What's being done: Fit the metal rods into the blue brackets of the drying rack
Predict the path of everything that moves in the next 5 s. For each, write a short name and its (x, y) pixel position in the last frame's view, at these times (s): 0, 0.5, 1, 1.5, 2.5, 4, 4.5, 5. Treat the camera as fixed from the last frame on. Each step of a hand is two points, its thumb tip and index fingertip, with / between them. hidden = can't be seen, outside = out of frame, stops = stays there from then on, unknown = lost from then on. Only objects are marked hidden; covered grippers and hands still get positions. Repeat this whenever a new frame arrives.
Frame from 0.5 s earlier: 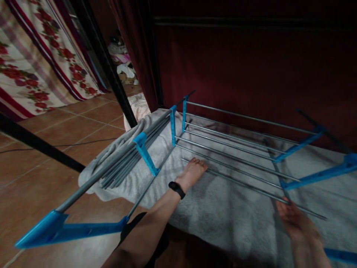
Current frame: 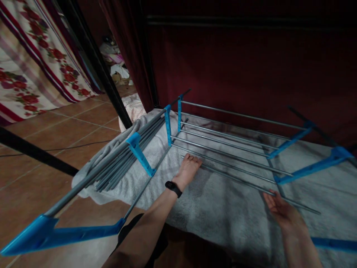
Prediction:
gray metal rod: (231, 176) (232, 175) (229, 171) (225, 170) (221, 164) (214, 166) stops
left hand: (195, 165)/(200, 167) (189, 158)/(189, 153) (192, 153)/(190, 152) (200, 157)/(195, 156) (193, 157)/(193, 153) (181, 148)/(178, 147) (176, 147)/(174, 148) (179, 149)/(178, 147)
right hand: (274, 197)/(277, 193) (276, 196)/(279, 193) (272, 193)/(275, 191) (263, 189)/(266, 188) (279, 184)/(286, 189) (289, 208)/(296, 201) unknown

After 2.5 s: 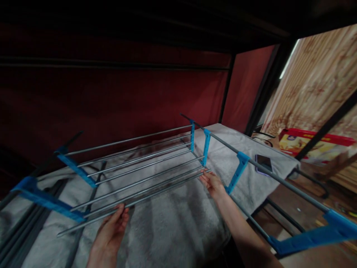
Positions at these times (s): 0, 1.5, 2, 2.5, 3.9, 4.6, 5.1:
gray metal rod: (157, 192) (155, 197) (150, 201) (156, 197) (159, 197) stops
left hand: (124, 210)/(121, 207) (97, 217)/(90, 221) (89, 222)/(82, 228) (95, 220)/(89, 222) (93, 221)/(88, 227) (93, 221)/(88, 222) (98, 219)/(92, 221)
right hand: (202, 171)/(206, 171) (217, 179)/(217, 172) unknown

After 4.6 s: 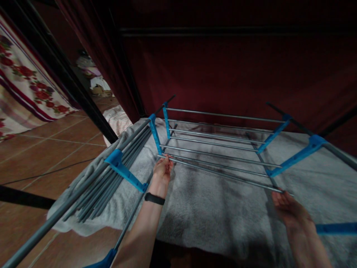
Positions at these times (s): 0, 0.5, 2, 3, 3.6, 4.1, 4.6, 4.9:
gray metal rod: (212, 171) (214, 171) (219, 172) (214, 174) (218, 172) stops
left hand: (168, 158)/(167, 156) (171, 158)/(169, 157) (190, 162)/(187, 164) (204, 171)/(199, 169) (179, 155)/(176, 162) (181, 164)/(185, 154) (181, 169)/(186, 158) (180, 168)/(184, 160)
right hand: (282, 197)/(286, 193) (280, 195)/(285, 192) (256, 185)/(258, 184) (245, 182)/(249, 183) (262, 188)/(263, 183) (268, 191)/(269, 185) (269, 191)/(269, 185) (266, 189)/(268, 185)

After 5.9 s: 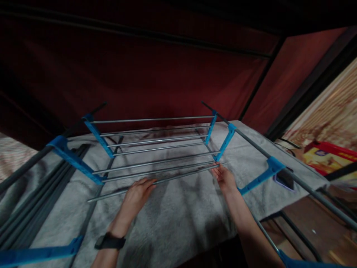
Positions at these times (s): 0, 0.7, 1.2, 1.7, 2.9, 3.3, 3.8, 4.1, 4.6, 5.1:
gray metal rod: (170, 179) (171, 179) (172, 180) (169, 184) (174, 180) (178, 177) (184, 171) (181, 172) (179, 173) (177, 174)
left hand: (153, 186)/(158, 181) (156, 185)/(157, 184) (159, 185)/(160, 185) (165, 187)/(162, 188) (158, 189)/(159, 185) (141, 188)/(143, 188) (124, 181)/(123, 179) (117, 183)/(113, 174) (108, 188)/(102, 186) (113, 185)/(111, 182)
right hand: (218, 165)/(219, 164) (218, 166)/(221, 165) (203, 170)/(208, 172) (197, 176)/(202, 175) (206, 172)/(205, 171) (218, 168)/(218, 166) (226, 166)/(227, 165) (222, 166)/(223, 165) stops

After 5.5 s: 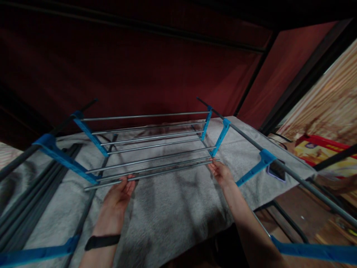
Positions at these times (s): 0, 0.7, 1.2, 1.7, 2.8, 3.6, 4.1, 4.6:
gray metal rod: (170, 171) (168, 175) (166, 175) (166, 178) (170, 180) (166, 182) stops
left hand: (127, 181)/(125, 179) (150, 181)/(149, 178) (150, 181)/(149, 178) (154, 183)/(154, 183) (159, 188)/(164, 183) (161, 187)/(166, 182) (157, 185)/(161, 181) (156, 186)/(160, 182)
right hand: (212, 162)/(215, 160) (205, 164)/(210, 163) (205, 165)/(209, 163) (207, 168)/(209, 165) (210, 170)/(210, 166) (208, 169)/(210, 166) (211, 165)/(212, 164) (211, 166)/(215, 164)

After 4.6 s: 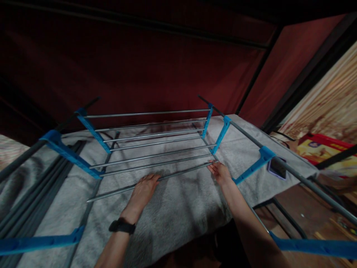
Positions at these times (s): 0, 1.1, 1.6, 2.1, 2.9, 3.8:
gray metal rod: (166, 176) (168, 183) (172, 180) (169, 181) (181, 170) (184, 170)
left hand: (157, 182)/(161, 178) (159, 188)/(163, 185) (163, 186)/(167, 183) (168, 185)/(170, 183) (153, 180)/(157, 179) (156, 182)/(161, 175)

